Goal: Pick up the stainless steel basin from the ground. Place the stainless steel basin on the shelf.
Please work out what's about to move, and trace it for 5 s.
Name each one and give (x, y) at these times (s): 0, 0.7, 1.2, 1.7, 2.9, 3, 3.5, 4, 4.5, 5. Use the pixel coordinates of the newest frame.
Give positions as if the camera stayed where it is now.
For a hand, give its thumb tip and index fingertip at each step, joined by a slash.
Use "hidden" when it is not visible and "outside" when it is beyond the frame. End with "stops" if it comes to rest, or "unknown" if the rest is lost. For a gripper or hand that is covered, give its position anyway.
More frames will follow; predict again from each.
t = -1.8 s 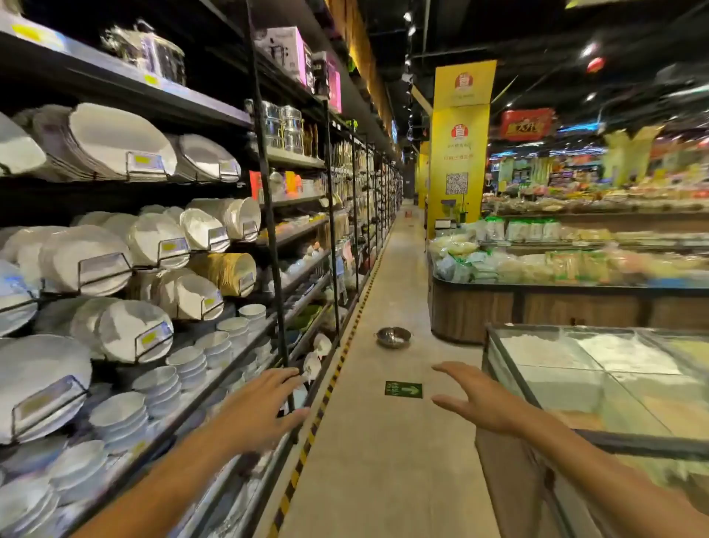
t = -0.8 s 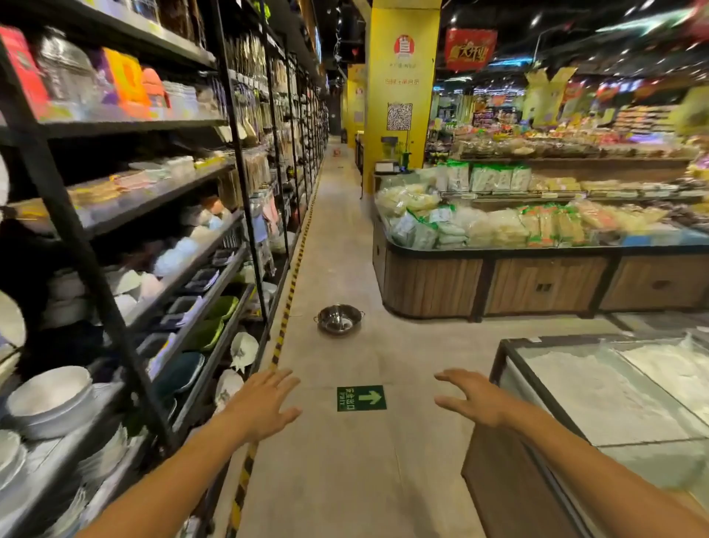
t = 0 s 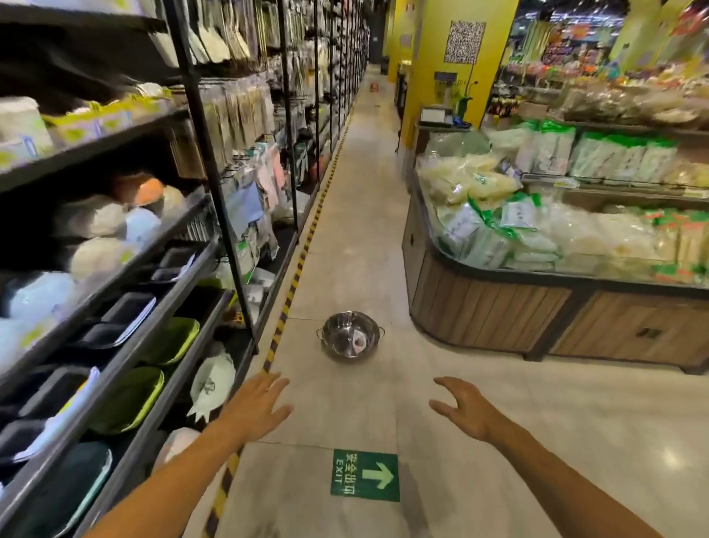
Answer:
divided stainless steel basin with two handles: (350, 336) (350, 336) (350, 336) (350, 336) (337, 223) (338, 216) (340, 206) (312, 234) (319, 305) (376, 482)
left hand: (293, 404)/(288, 376) (338, 260)/(325, 261) (327, 279)/(317, 283) (329, 337)/(315, 327) (314, 225)/(293, 215) (313, 218)/(293, 207) (316, 214)/(291, 203) (308, 250)/(277, 248) (349, 339)/(326, 358) (461, 524)/outside
right hand: (432, 401)/(438, 380) (398, 264)/(401, 262) (383, 283)/(387, 280) (370, 329)/(379, 322) (366, 221)/(371, 206) (369, 216)/(375, 199) (368, 199)/(369, 185) (329, 216)/(317, 203) (318, 265)/(286, 253) (331, 410)/(275, 410)

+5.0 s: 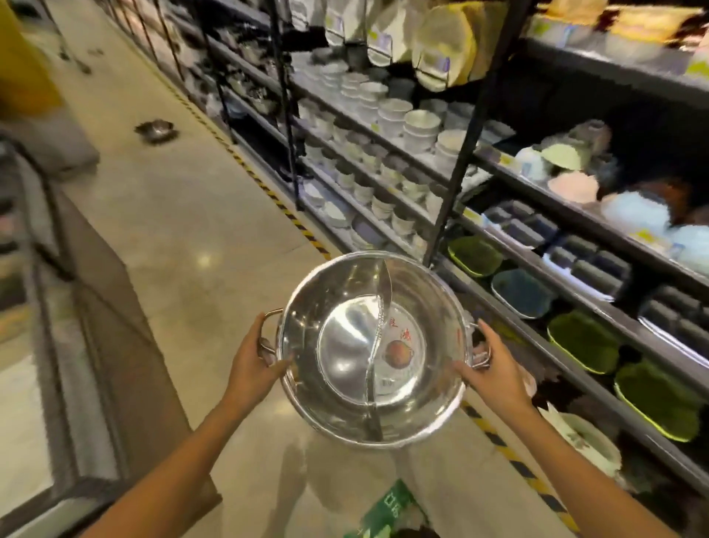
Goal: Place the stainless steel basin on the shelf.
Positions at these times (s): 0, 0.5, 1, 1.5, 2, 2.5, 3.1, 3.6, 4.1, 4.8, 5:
divided stainless steel basin with two handles: (372, 348) (269, 232) (185, 174) (160, 131) (151, 90) (151, 68) (167, 68) (189, 101) (218, 140) (234, 138) (237, 140)
left hand: (302, 354)/(281, 312) (215, 252)/(180, 218) (147, 201)/(114, 181) (123, 149)/(98, 137) (119, 103)/(100, 88) (124, 79)/(114, 71) (144, 78)/(134, 69) (168, 108)/(162, 101) (203, 143)/(197, 136) (218, 138)/(214, 131) (221, 143)/(218, 134)
right hand: (447, 363)/(477, 322) (325, 241)/(334, 212) (237, 176)/(237, 152) (205, 137)/(214, 123) (189, 101)/(196, 91) (187, 83)/(187, 66) (197, 81)/(207, 76) (218, 115)/(228, 110) (240, 145)/(250, 140) (255, 142)/(257, 140) (256, 147)/(267, 142)

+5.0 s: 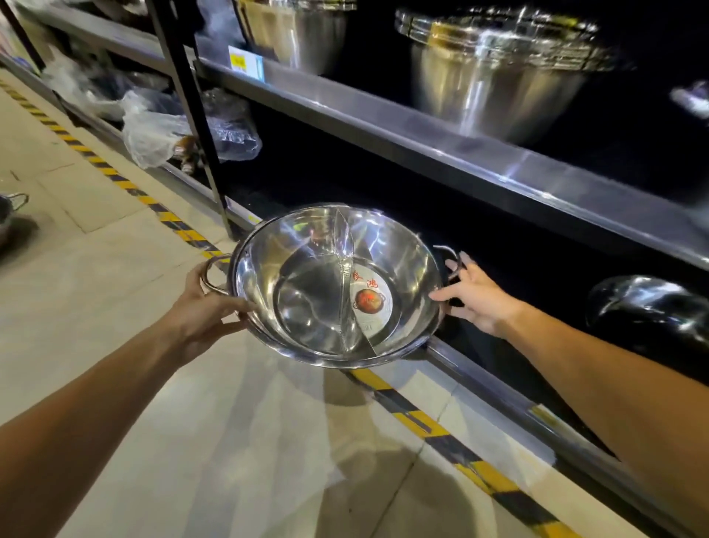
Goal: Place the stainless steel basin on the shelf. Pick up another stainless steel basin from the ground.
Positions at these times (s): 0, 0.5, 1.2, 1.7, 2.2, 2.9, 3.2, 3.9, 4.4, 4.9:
divided stainless steel basin with two handles: (338, 285) (371, 276) (431, 261) (439, 266) (443, 259) (470, 257) (468, 252) hidden hidden hidden
left hand: (252, 314)/(224, 263) (298, 296)/(262, 256) (374, 285)/(332, 240) (382, 285)/(357, 252) (399, 325)/(401, 285) (444, 330)/(448, 289) (368, 349)/(367, 314) unknown
right hand: (431, 298)/(455, 255) (448, 310)/(484, 264) (494, 301)/(509, 269) (498, 302)/(527, 284) (477, 331)/(491, 302) (488, 334)/(504, 300) (434, 336)/(437, 299) unknown

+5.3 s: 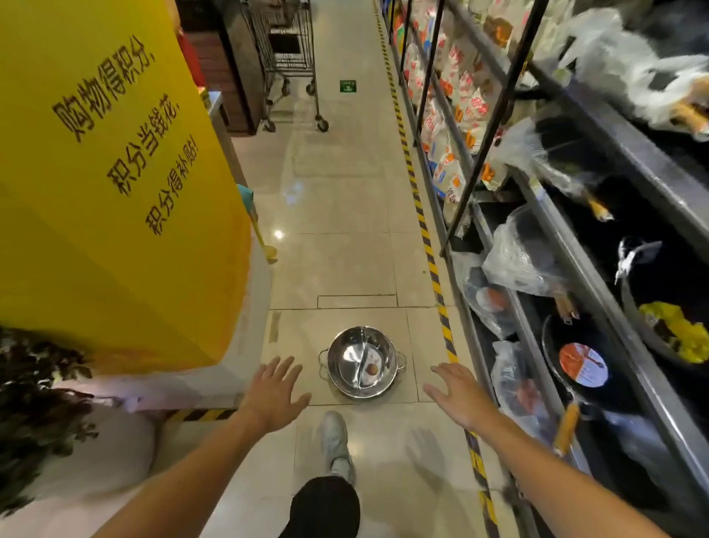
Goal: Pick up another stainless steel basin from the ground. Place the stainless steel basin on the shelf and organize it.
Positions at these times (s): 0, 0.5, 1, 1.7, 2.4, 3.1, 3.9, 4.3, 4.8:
divided stainless steel basin with two handles: (362, 362) (362, 362) (362, 362) (364, 349) (368, 266) (407, 387) outside outside outside
left hand: (311, 389)/(298, 359) (323, 335)/(313, 325) (339, 367)/(325, 350) (339, 360)/(322, 342) (318, 262)/(296, 234) (335, 355)/(320, 287) outside outside outside
right hand: (426, 384)/(433, 367) (407, 339)/(413, 331) (392, 362)/(402, 349) (398, 356)/(407, 338) (421, 276)/(449, 252) (489, 443)/(542, 410) outside outside outside

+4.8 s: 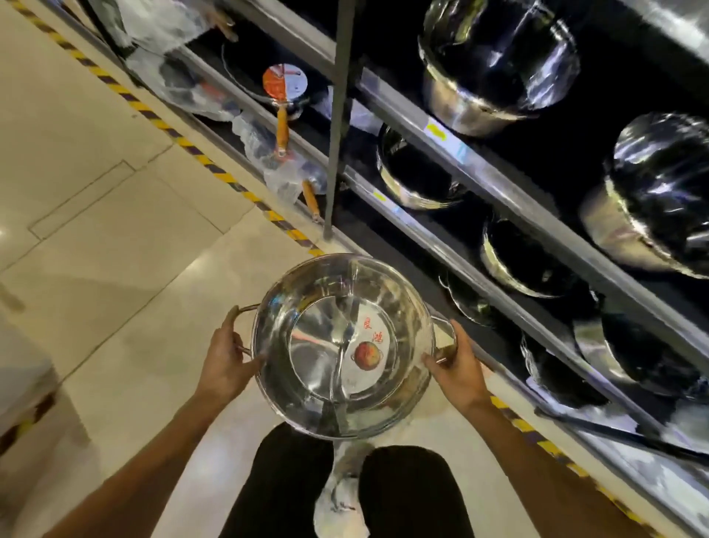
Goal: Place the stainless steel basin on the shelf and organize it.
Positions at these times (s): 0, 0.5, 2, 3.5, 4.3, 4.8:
divided stainless steel basin with two handles: (343, 345) (351, 305) (389, 247) (402, 231) (399, 224) (401, 220)
left hand: (270, 357)/(238, 308) (310, 302)/(287, 283) (359, 257)/(337, 237) (373, 257)/(375, 241) (373, 249)/(372, 233) (378, 252)/(380, 236)
right hand: (421, 356)/(452, 319) (398, 305)/(411, 286) (411, 276)/(428, 252) (406, 268)/(417, 251) (403, 269)/(409, 250) (401, 268)/(412, 246)

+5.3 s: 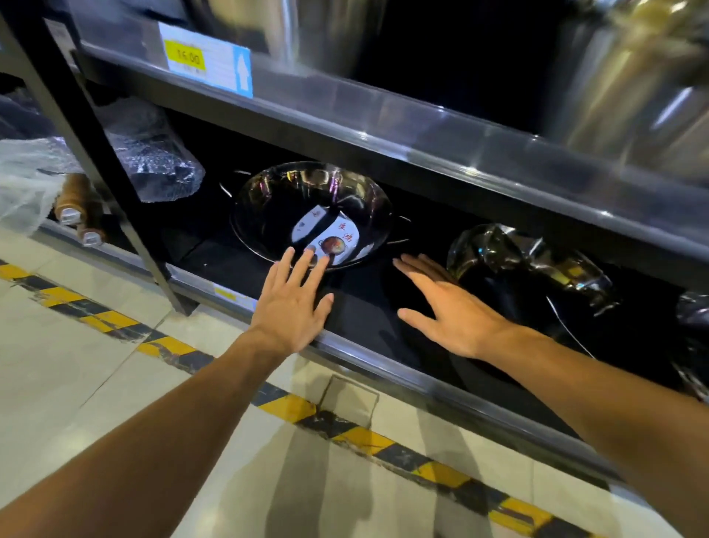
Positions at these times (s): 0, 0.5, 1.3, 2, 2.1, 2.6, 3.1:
divided stainless steel basin with two handles: (532, 288) (533, 301) (536, 307) (535, 305) (537, 304) (547, 307) (545, 305)
left hand: (330, 292)/(322, 253) (462, 368)/(475, 319) (466, 377)/(492, 326) (455, 377)/(489, 330) (465, 376)/(487, 324) (405, 317)/(403, 271) (345, 312)/(337, 271)
right hand: (401, 308)/(399, 256) (573, 360)/(574, 347) (598, 410)/(612, 363) (582, 405)/(594, 368) (571, 407)/(592, 366) (531, 409)/(536, 353) (512, 402)/(519, 348)

